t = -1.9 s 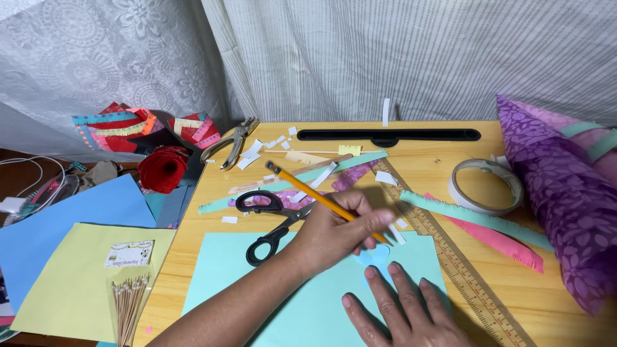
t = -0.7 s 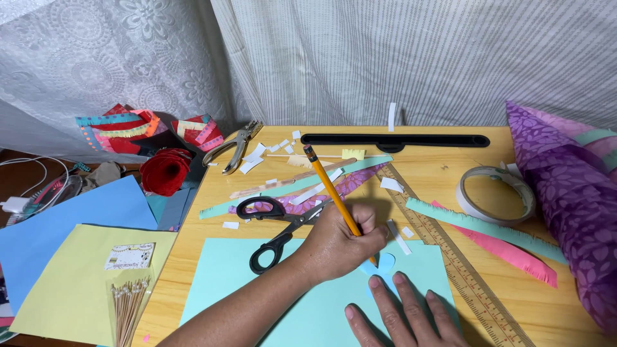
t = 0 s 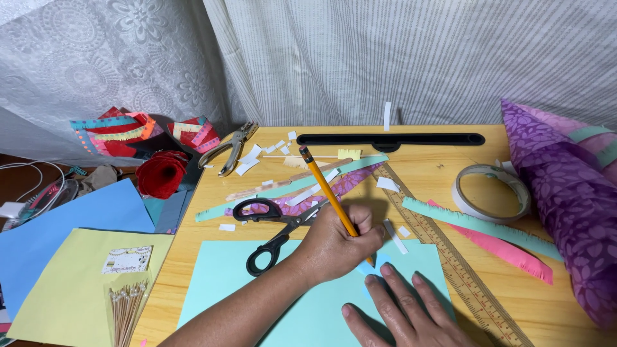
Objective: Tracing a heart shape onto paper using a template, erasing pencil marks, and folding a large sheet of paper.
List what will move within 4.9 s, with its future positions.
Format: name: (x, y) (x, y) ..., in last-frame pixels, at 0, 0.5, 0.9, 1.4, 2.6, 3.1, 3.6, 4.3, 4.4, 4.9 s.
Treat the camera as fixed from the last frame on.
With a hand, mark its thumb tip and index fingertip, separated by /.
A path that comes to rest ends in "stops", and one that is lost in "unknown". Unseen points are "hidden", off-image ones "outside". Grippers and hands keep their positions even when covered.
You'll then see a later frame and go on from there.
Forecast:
yellow pencil with eraser: (337, 207) (337, 207) (336, 207) (334, 207) (335, 229) (339, 233) (341, 235) (354, 259) (354, 259) (344, 229)
left hand: (378, 231)/(353, 245) (379, 231)/(352, 245) (380, 229)/(353, 243) (380, 223)/(350, 238) (385, 226)/(357, 246) (392, 227)/(359, 245) (400, 235)/(368, 252) (402, 242)/(370, 255) (402, 241)/(371, 256) (397, 231)/(367, 248)

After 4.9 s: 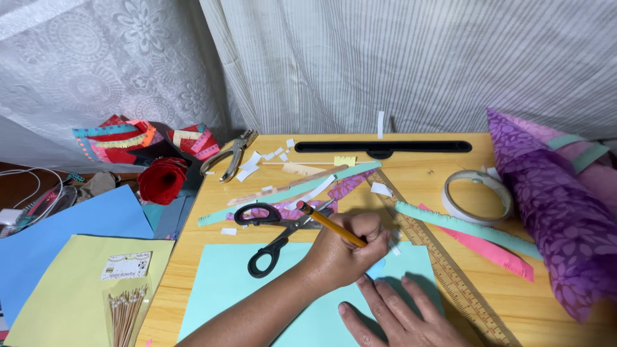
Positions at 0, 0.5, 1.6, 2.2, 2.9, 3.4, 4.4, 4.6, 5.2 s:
yellow pencil with eraser: (339, 231) (325, 225) (340, 228) (340, 230) (341, 228) (341, 227) (336, 232) stops
left hand: (388, 233)/(360, 249) (386, 226)/(358, 247) (381, 248)/(359, 255) (383, 249)/(358, 256) (382, 249)/(363, 259) (384, 244)/(359, 256) (388, 243)/(359, 255) (392, 241)/(362, 254) (392, 231)/(360, 248)
right hand: (361, 334)/(345, 305) (350, 330)/(344, 302) (351, 322)/(344, 302) (351, 318)/(344, 303) (349, 326)/(344, 305) stops

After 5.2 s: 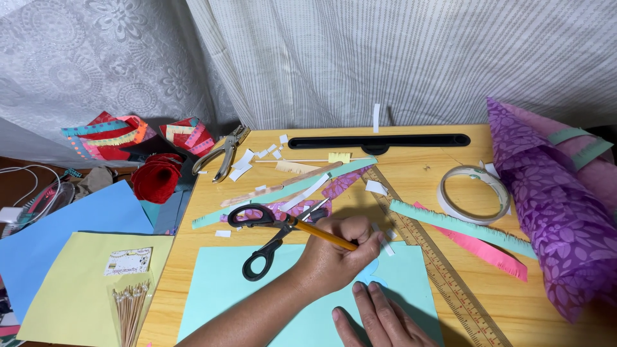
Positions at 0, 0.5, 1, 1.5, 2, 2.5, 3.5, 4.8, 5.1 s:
yellow pencil with eraser: (328, 237) (311, 220) (311, 227) (312, 228) (309, 228) (307, 226) (304, 238) (305, 233) (302, 227)
left hand: (385, 234)/(352, 252) (361, 234)/(335, 251) (367, 238)/(339, 257) (364, 239)/(337, 257) (359, 234)/(332, 252) (354, 232)/(325, 248) (358, 245)/(330, 265) (351, 243)/(322, 259) (347, 240)/(320, 258)
right hand: (344, 326)/(337, 306) (344, 342)/(336, 306) (349, 341)/(337, 308) (348, 343)/(337, 308) (347, 332)/(336, 308) (344, 338)/(336, 308) (357, 337)/(338, 310) (352, 340)/(337, 309) (351, 338)/(337, 309)

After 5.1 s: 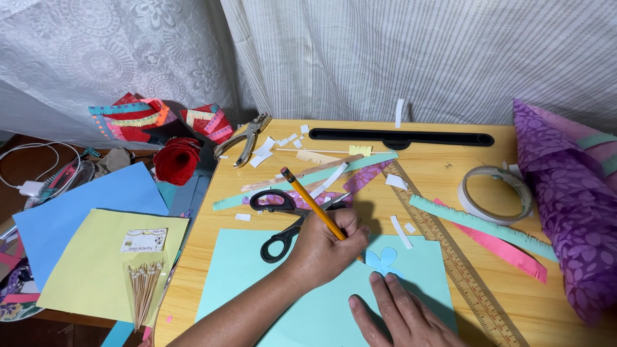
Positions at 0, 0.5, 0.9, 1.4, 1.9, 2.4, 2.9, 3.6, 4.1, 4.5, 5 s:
yellow pencil with eraser: (323, 215) (320, 211) (321, 212) (318, 212) (308, 220) (324, 220) (328, 222) (332, 232) (329, 241) (335, 243) (336, 245)
left hand: (367, 231)/(340, 246) (364, 225)/(340, 243) (363, 225)/(339, 243) (363, 220)/(340, 240) (370, 221)/(356, 241) (372, 217)/(376, 258) (375, 223)/(378, 261) (396, 253)/(378, 262) (396, 248)/(371, 263) (398, 247)/(374, 266) (398, 248)/(365, 264)
right hand: (366, 327)/(353, 297) (366, 328)/(353, 295) (368, 328)/(353, 296) (369, 325)/(354, 297) (367, 327)/(354, 297) outside/(373, 316) (400, 261)/(394, 262) (398, 280)/(390, 261) (398, 279)/(390, 257) (403, 281)/(397, 261) (394, 254)/(386, 253)

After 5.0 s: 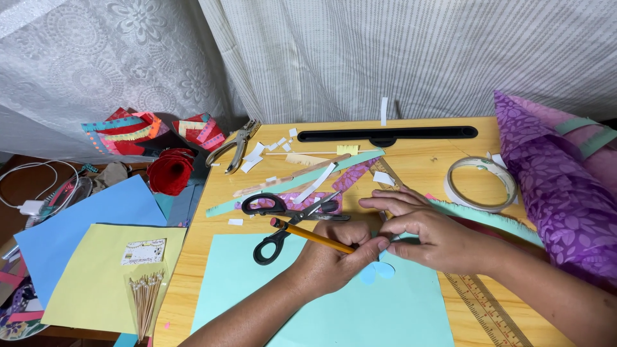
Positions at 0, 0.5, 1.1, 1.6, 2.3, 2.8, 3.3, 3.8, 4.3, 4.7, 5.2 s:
yellow pencil with eraser: (324, 242) (326, 247) (330, 254) (331, 255) (332, 250) (334, 251) (334, 244) (332, 242) (326, 242) (327, 244) (332, 244)
left hand: (384, 241)/(354, 258) (392, 249)/(362, 259) (400, 260)/(374, 266) (401, 269)/(378, 269) (399, 265)/(372, 269) (400, 266)/(372, 271) (391, 254)/(371, 273) (383, 243)/(356, 261) (382, 243)/(354, 262) (383, 246)/(356, 261) (386, 250)/(367, 270)
right hand: (383, 247)/(376, 247) (381, 248)/(388, 254) (377, 260)/(380, 257) (376, 265)/(383, 256) (375, 266)/(382, 256) (376, 265)/(384, 256) (381, 261)/(379, 256) (383, 263)/(384, 255) (384, 265)/(382, 256) (384, 264)/(384, 256) (387, 260)/(382, 256)

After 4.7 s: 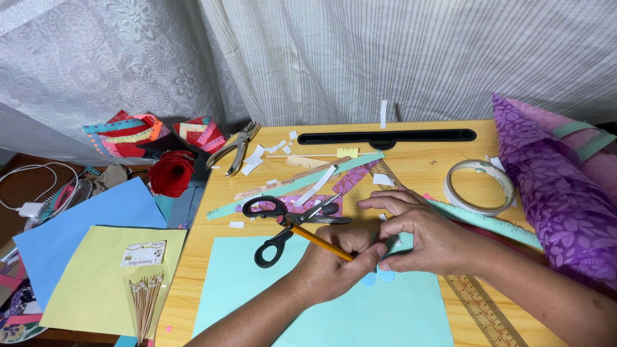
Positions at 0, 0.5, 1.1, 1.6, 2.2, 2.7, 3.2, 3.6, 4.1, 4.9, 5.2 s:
yellow pencil with eraser: (326, 246) (331, 246) (332, 243) (335, 239) (324, 227) (319, 230) (316, 226) (321, 228) (326, 236) (320, 236) (320, 236)
left hand: (381, 248)/(355, 262) (384, 252)/(366, 272) (383, 255)/(362, 275) (379, 253)/(360, 273) (372, 240)/(349, 261) (369, 240)/(348, 260) (367, 236)/(344, 256) (372, 240)/(352, 262) (380, 255)/(351, 269) (376, 244)/(349, 262) (377, 244)/(352, 263)
right hand: (383, 266)/(382, 258) (386, 262)/(381, 258) (384, 262)/(383, 258) (386, 264)/(383, 259) (383, 266)/(382, 259) (384, 267)/(381, 259) (375, 267)/(380, 260) (374, 275)/(385, 258) (373, 274)/(380, 262) (371, 265)/(376, 261) (372, 265)/(377, 260)

